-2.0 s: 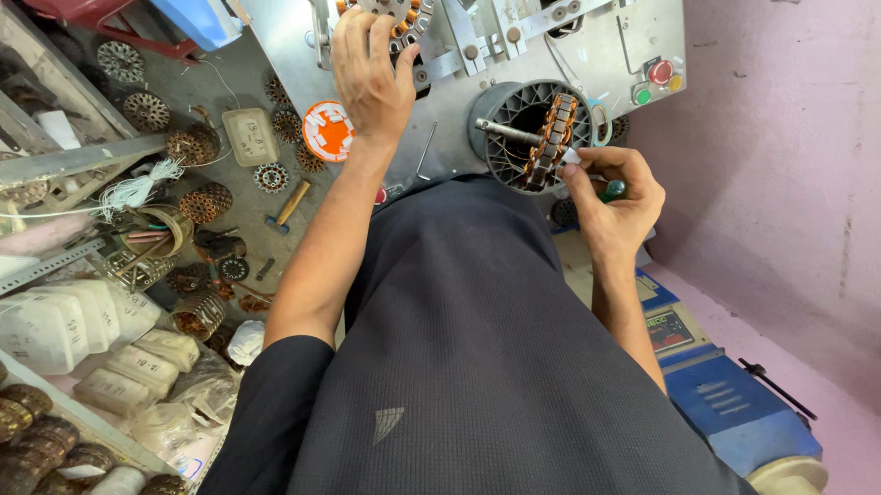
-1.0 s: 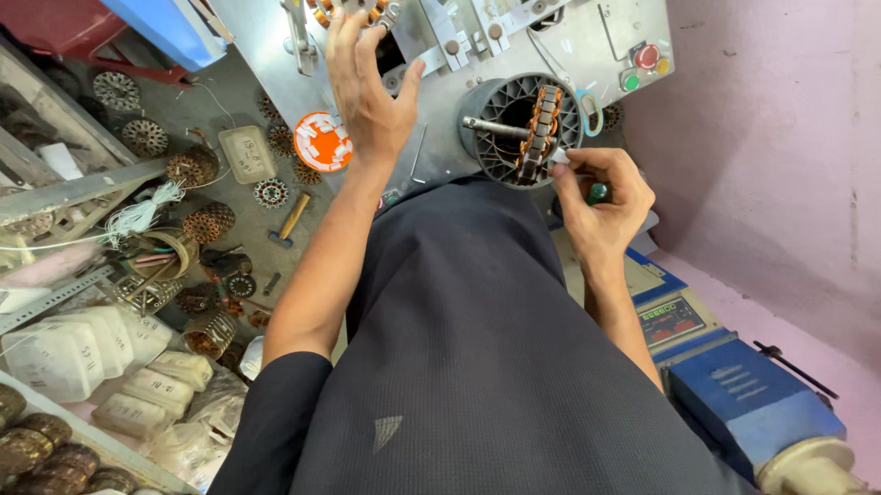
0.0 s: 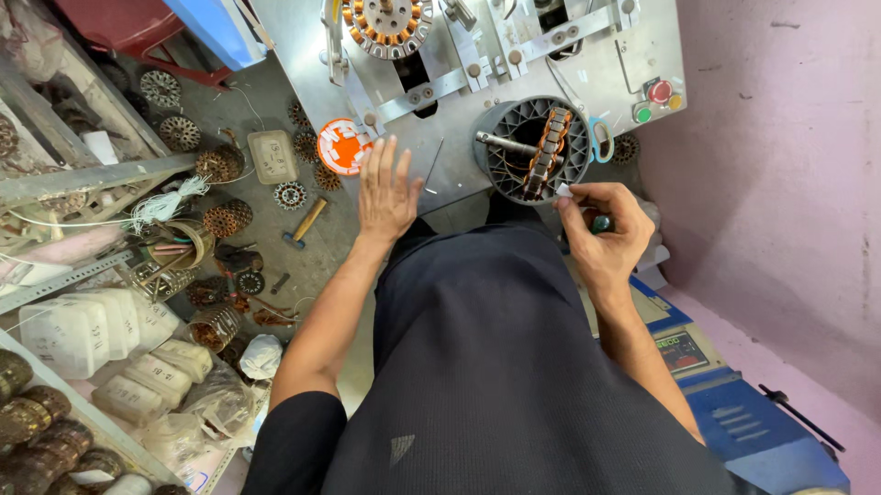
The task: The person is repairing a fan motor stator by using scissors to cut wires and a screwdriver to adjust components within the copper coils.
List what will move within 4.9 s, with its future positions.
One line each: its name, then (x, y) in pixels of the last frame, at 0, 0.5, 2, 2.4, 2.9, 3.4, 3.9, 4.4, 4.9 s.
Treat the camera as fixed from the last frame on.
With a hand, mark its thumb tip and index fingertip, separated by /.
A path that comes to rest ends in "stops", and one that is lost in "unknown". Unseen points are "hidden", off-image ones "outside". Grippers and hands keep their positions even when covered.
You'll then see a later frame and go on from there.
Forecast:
green-handled screwdriver: (600, 223) (603, 219) (613, 221) (596, 214) (603, 214) (598, 213) (597, 208) (587, 189) (623, 168)
copper-wound stator with long steel shaft: (548, 151) (548, 151) (548, 151) (548, 151) (548, 151) (548, 151) (558, 166) (562, 169) (561, 173)
small white insulation piece: (563, 190) (567, 187) (578, 184) (569, 175) (579, 173) (577, 171) (575, 165) (575, 165) (568, 168)
left hand: (420, 173)/(406, 144) (392, 118)/(366, 93) (362, 33)/(351, 40) (406, 202)/(385, 196) (408, 212)/(398, 197) (477, 158)/(463, 154) (548, 145)/(583, 124) (558, 155)/(582, 139) (546, 163)/(571, 139)
right hand: (563, 197)/(573, 191) (571, 193)/(580, 187) (576, 186)/(588, 181) (570, 182)/(581, 179) (579, 179)/(589, 176) (580, 175)/(590, 173) (577, 170)/(586, 170) (573, 171)/(580, 165) (570, 167)/(576, 155)

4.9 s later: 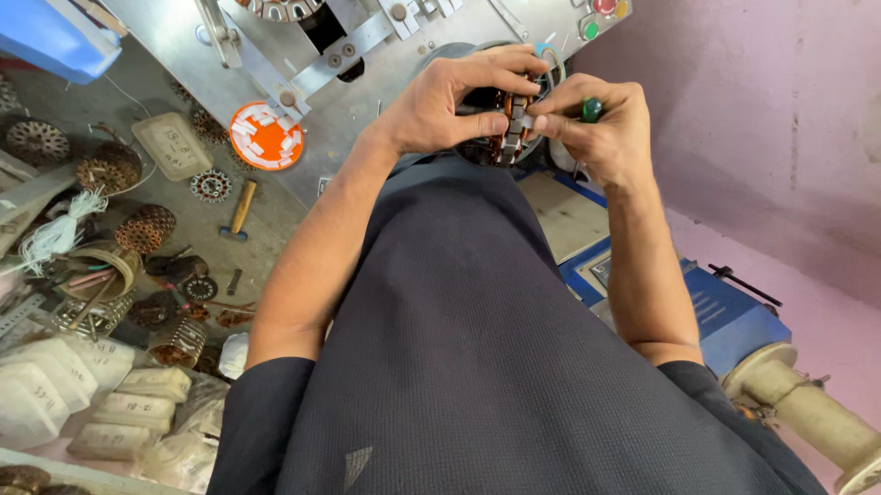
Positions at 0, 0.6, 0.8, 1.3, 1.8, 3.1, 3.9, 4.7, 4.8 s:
green-handled screwdriver: (589, 111) (577, 101) (591, 104) (607, 153) (593, 171) (639, 118) (543, 146) (561, 120) (566, 121)
copper-wound stator with long steel shaft: (516, 118) (512, 118) (515, 109) (518, 121) (535, 110) (549, 101) (513, 119) stops
left hand: (504, 124)/(529, 91) (506, 135)/(533, 84) (507, 173)/(542, 41) (522, 164)/(558, 65) (524, 120)/(553, 89) (523, 111)/(539, 72) (313, 141)/(297, 141) (313, 131)/(307, 126) (312, 136)/(306, 130)
right hand: (531, 121)/(536, 106) (525, 118)/(545, 99) (570, 106)/(604, 58) (581, 143)/(668, 140) (567, 144)/(622, 189) (608, 111)/(681, 107) (543, 108)/(550, 115) (538, 105)/(556, 99) (542, 104)/(559, 95)

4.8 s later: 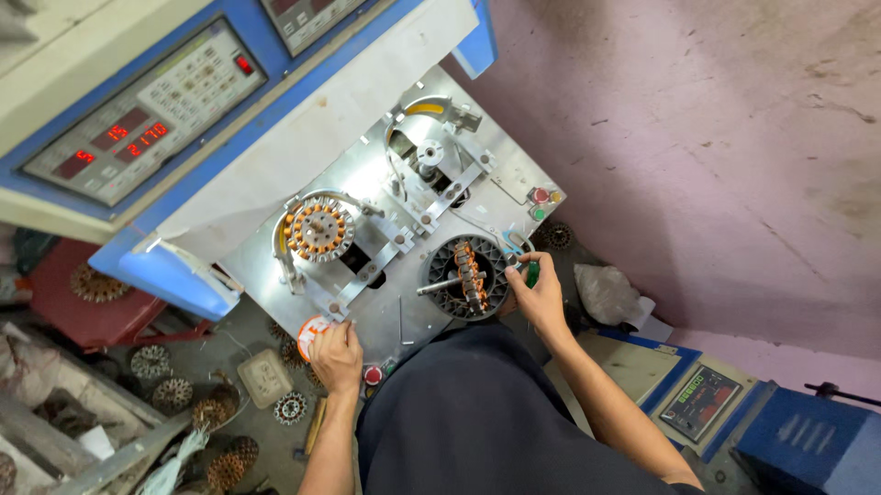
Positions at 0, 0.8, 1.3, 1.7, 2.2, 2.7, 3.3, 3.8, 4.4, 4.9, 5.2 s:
green-handled screwdriver: (530, 275) (485, 317) (484, 318) (514, 303) (510, 309) (503, 306) (518, 264) (515, 261) (509, 254) (539, 254) (505, 273)
copper-wound stator with long steel shaft: (469, 276) (469, 276) (469, 276) (469, 276) (474, 285) (478, 285) (475, 282) (477, 285) (484, 264) (468, 271) (452, 269)
small white insulation piece: hidden (454, 314) (463, 323) (484, 289) (484, 286) (483, 285) (485, 282) (482, 287) hidden hidden hidden
left hand: (353, 328)/(349, 325) (449, 317)/(446, 310) (459, 323)/(456, 319) (463, 297)/(455, 276) (468, 294)/(477, 261) (473, 284)/(482, 266) (469, 291)/(475, 262) (472, 298)/(477, 262) (499, 305)/(477, 229) (487, 294)/(451, 234) (476, 300)/(443, 229)
right hand: (508, 268)/(519, 260) (460, 321)/(461, 309) (470, 326)/(470, 317) (491, 294)/(494, 287) (488, 290)/(493, 283) (488, 291)/(486, 284) (488, 283)/(490, 273) (483, 282)/(493, 270) (494, 265)/(495, 245) (521, 256)/(554, 233) (486, 272)/(534, 251)

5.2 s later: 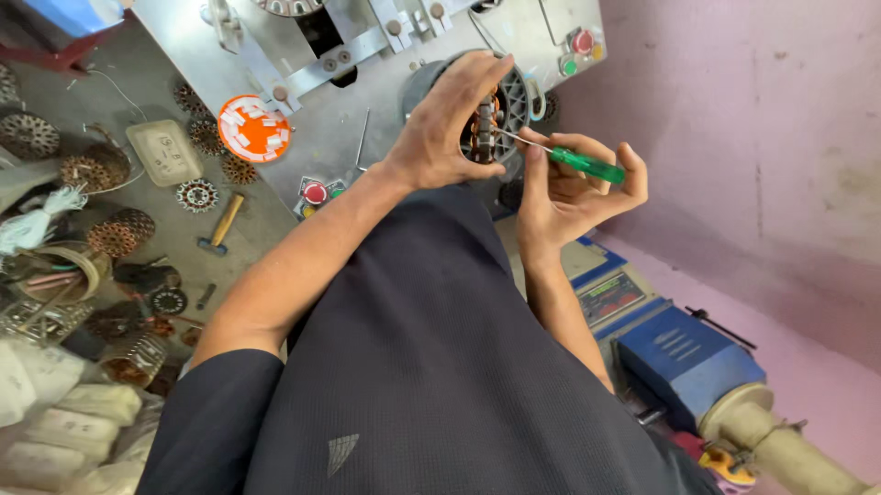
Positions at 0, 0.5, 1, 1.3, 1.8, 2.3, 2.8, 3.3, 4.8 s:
green-handled screwdriver: (564, 157) (556, 180) (577, 146) (588, 117) (559, 119) (625, 148) (555, 162) (563, 172) (532, 186)
left hand: (499, 173)/(506, 64) (489, 141)/(514, 107) (490, 137)/(515, 107) (491, 128)/(513, 104) (495, 128)/(511, 101) (348, 139)/(336, 123) (297, 152)/(291, 143) (288, 136)/(286, 130) (490, 178)/(488, 170)
right hand: (537, 147)/(622, 143) (529, 164)/(587, 189) (546, 134)/(612, 129) (552, 111)/(621, 95) (532, 116)/(569, 89) (634, 118)/(667, 106) (540, 140)/(551, 128) (539, 155)/(544, 130) (501, 182)/(508, 178)

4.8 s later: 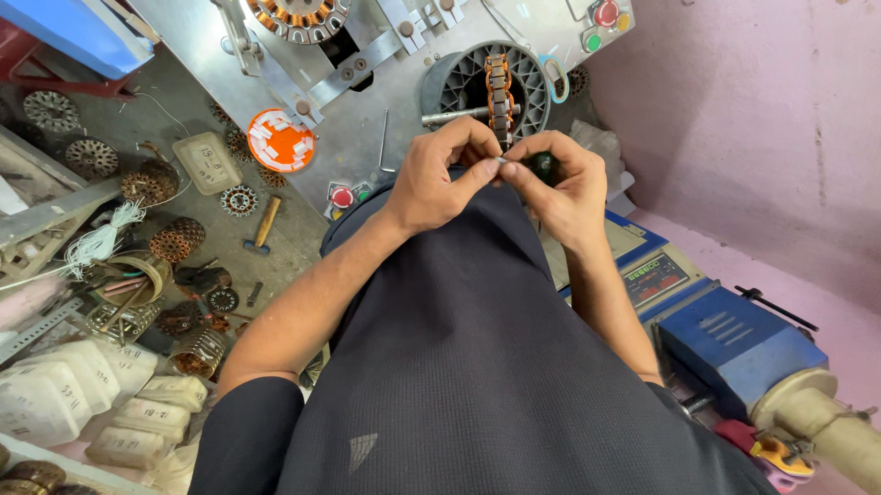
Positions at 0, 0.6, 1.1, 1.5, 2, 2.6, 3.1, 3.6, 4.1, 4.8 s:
green-handled screwdriver: (541, 166) (569, 120) (522, 172) (527, 170) (561, 153) (560, 146) (540, 141) (541, 96) (549, 90) (612, 107)
small white insulation piece: (502, 161) (486, 157) (478, 151) (483, 152) (515, 129) (516, 123) (508, 116) (500, 122) (499, 123) hidden
left hand: (494, 162)/(492, 154) (475, 159)/(472, 152) (472, 153)/(468, 144) (469, 156)/(467, 139) (491, 134)/(498, 85) (487, 128)/(515, 90) (488, 127)/(511, 94) (490, 115)/(508, 90) (487, 138)/(503, 92) (507, 166)/(507, 63)
right hand: (507, 166)/(515, 160) (539, 111)/(553, 97) (481, 159)/(487, 147) (492, 160)/(494, 145) (521, 137)/(529, 125) (519, 130)/(529, 121) (514, 123)/(519, 116) (508, 122)/(512, 106) (504, 118)/(513, 104) (623, 98)/(658, 86)

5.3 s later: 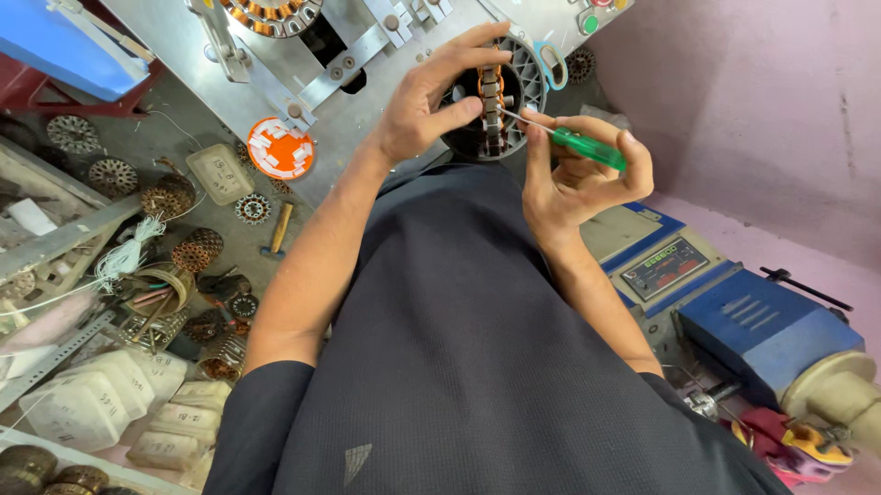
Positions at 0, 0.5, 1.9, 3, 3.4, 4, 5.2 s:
green-handled screwdriver: (567, 139) (551, 140) (638, 79) (574, 147) (568, 154) (554, 165) (558, 148)
copper-wound stator with long steel shaft: (491, 107) (500, 104) (502, 100) stops
small white insulation piece: hidden hidden hidden (527, 140) (518, 144) (511, 152) (522, 114)
left hand: (481, 115)/(505, 59) (489, 109)/(509, 75) (492, 97)/(507, 60) (521, 150)/(525, 131) (510, 150)/(510, 133) (503, 152)/(502, 143) (522, 144)/(526, 51)
right hand: (535, 127)/(617, 132) (528, 127)/(582, 148) (601, 77)/(620, 41) (536, 137)/(541, 129) (522, 152)/(529, 138) (514, 153)/(522, 145) (526, 122)/(537, 117)

